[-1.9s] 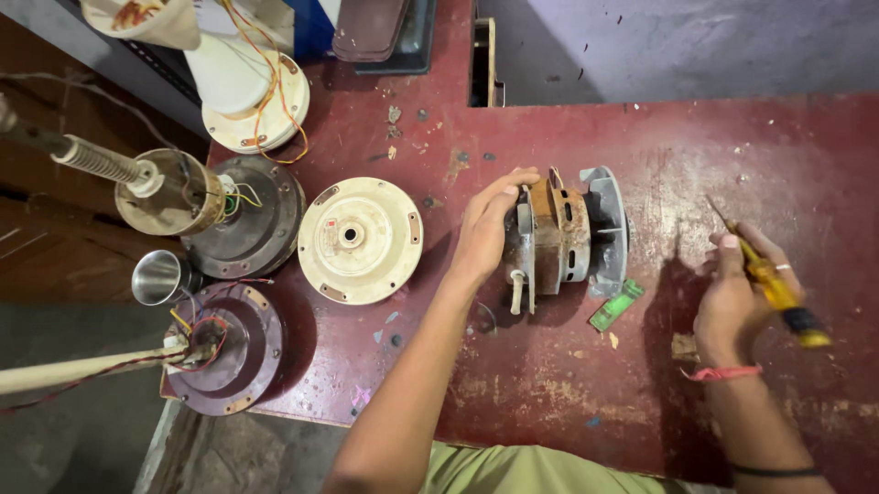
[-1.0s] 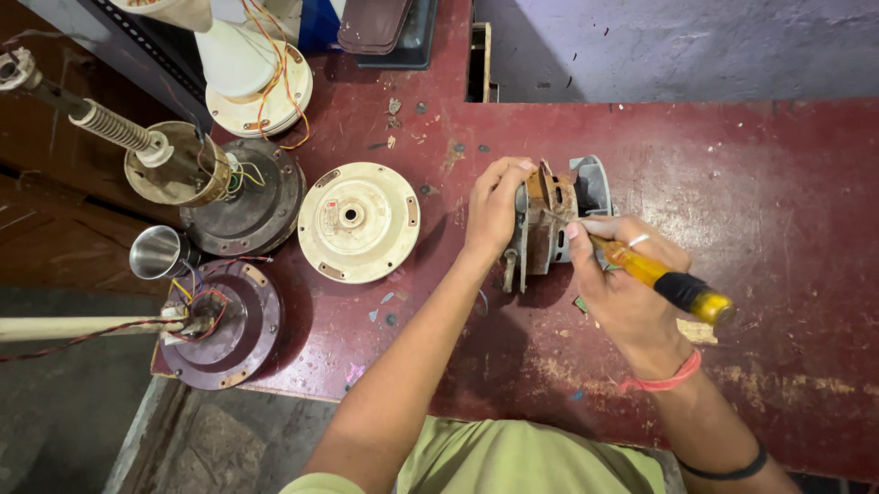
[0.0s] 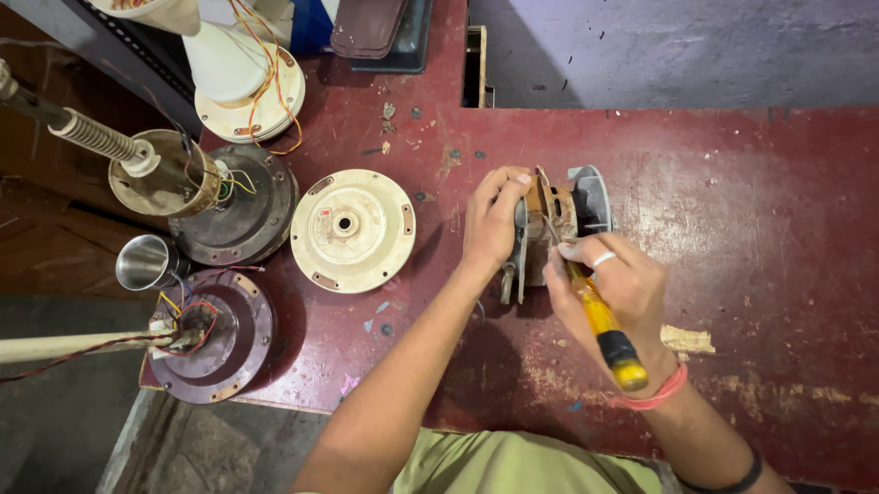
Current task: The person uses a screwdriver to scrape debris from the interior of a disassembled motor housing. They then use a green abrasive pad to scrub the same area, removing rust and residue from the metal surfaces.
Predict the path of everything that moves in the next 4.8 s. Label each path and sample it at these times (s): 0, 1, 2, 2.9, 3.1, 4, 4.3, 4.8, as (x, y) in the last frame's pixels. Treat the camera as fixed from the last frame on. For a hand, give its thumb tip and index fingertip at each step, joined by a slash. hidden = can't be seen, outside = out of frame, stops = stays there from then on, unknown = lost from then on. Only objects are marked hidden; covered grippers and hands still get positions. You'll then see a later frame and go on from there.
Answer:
yellow screwdriver with black tape: (589, 299) (589, 316) (597, 333) (594, 330) (588, 309) (588, 300) (588, 300) (599, 311)

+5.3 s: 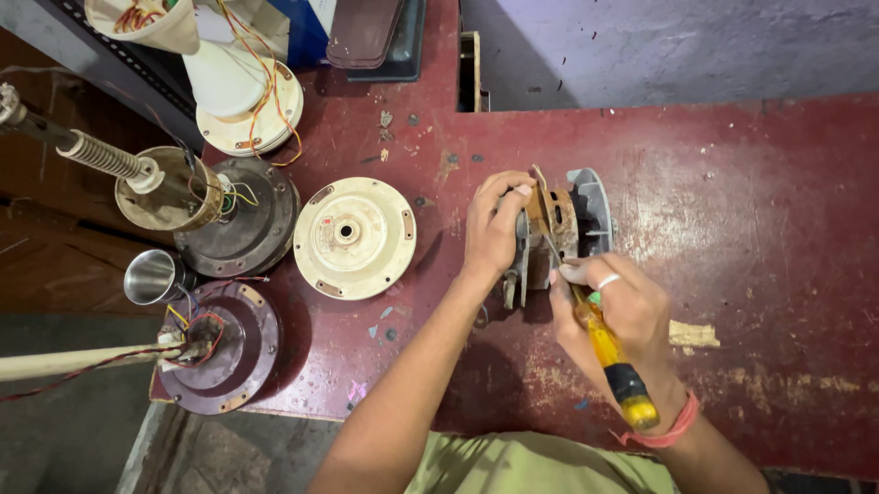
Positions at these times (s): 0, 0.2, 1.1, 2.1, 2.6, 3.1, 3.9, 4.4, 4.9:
yellow screwdriver with black tape: (595, 328) (588, 313) (576, 310) (590, 303) (595, 318) (588, 294) (590, 291) (598, 322) (593, 298)

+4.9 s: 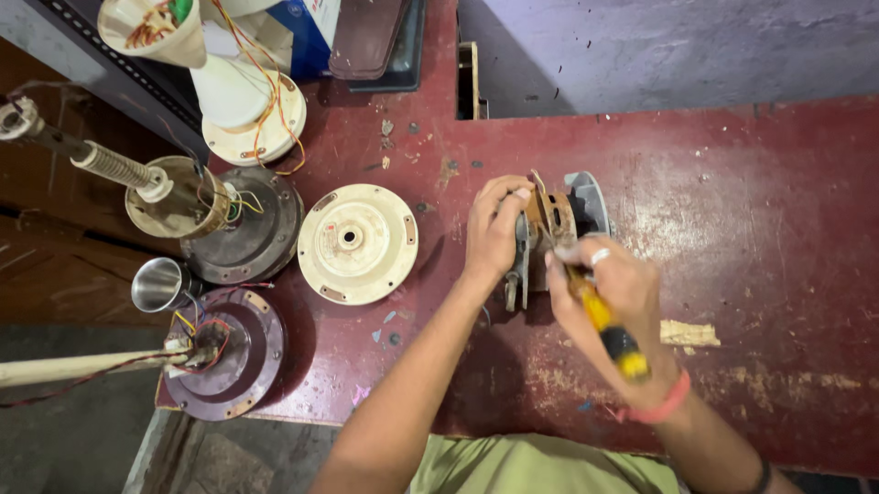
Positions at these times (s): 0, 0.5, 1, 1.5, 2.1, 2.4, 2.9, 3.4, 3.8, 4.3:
yellow screwdriver with black tape: (591, 301) (594, 289) (596, 320) (587, 312) (579, 302) (577, 299) (603, 305) (578, 301) (577, 301) (589, 296)

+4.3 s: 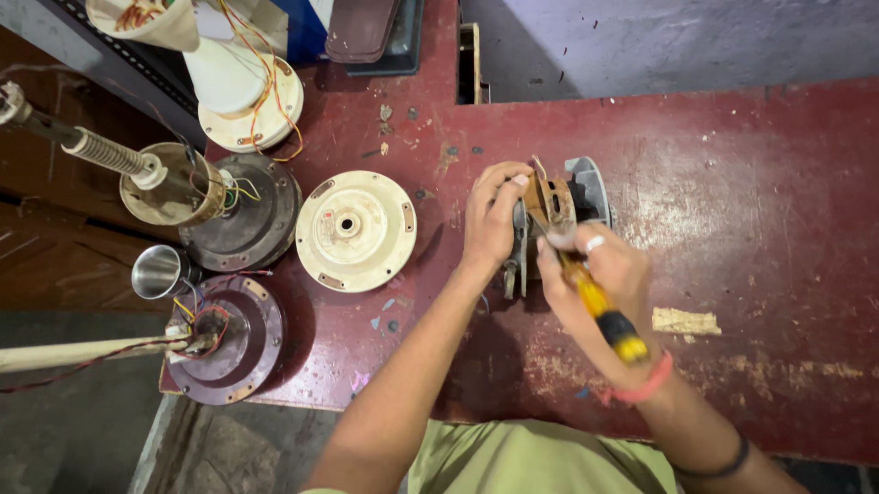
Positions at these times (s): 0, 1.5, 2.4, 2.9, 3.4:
yellow screwdriver with black tape: (588, 287) (630, 276) (627, 269) (615, 293) (586, 300)
right hand: (543, 251)/(556, 249) (575, 244)/(586, 239) (567, 230)/(577, 225) (564, 233)/(578, 233) (547, 241)/(559, 240)

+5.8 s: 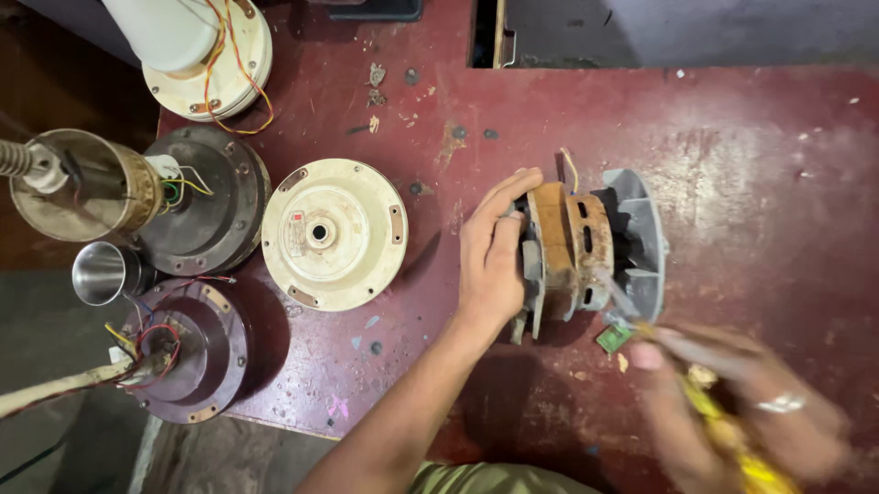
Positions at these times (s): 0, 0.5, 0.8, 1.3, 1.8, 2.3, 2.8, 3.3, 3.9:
yellow screwdriver with black tape: (707, 409) (721, 365) (774, 160) (651, 70) (607, 71) (602, 65) (598, 63) (574, 73) (555, 81)
rusty motor with gray fan: (582, 254) (586, 261) (585, 273) (588, 268) (590, 274) (592, 273) (592, 280) stops
right hand: (633, 362)/(652, 348) (635, 305)/(634, 298) (632, 201)/(661, 186) (597, 111)/(596, 118) (564, 154)/(576, 134) (566, 145)/(571, 138) (567, 148)/(571, 138) (561, 164)/(572, 157) (555, 168)/(560, 163)

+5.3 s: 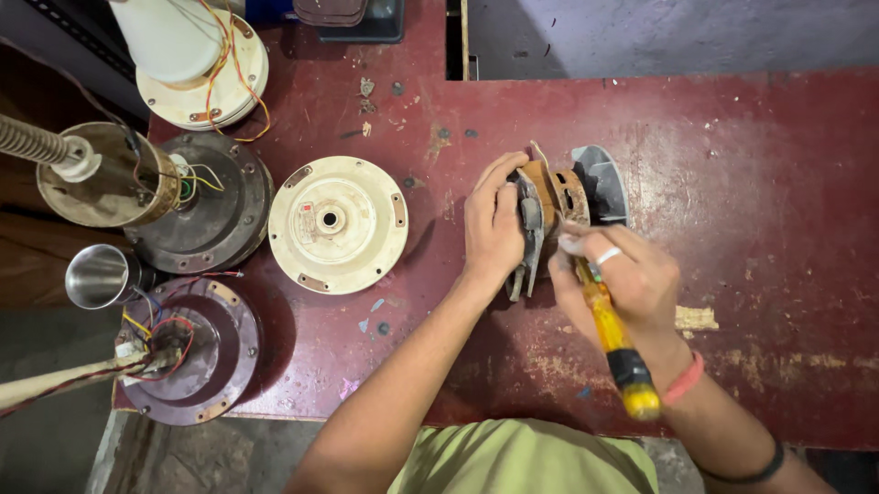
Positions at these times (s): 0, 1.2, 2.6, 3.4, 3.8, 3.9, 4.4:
yellow screwdriver with black tape: (600, 305) (602, 319) (620, 309) (626, 290) (610, 306) (626, 295) (613, 299)
right hand: (555, 253)/(568, 241) (560, 253)/(570, 243) (569, 244)/(576, 236) stops

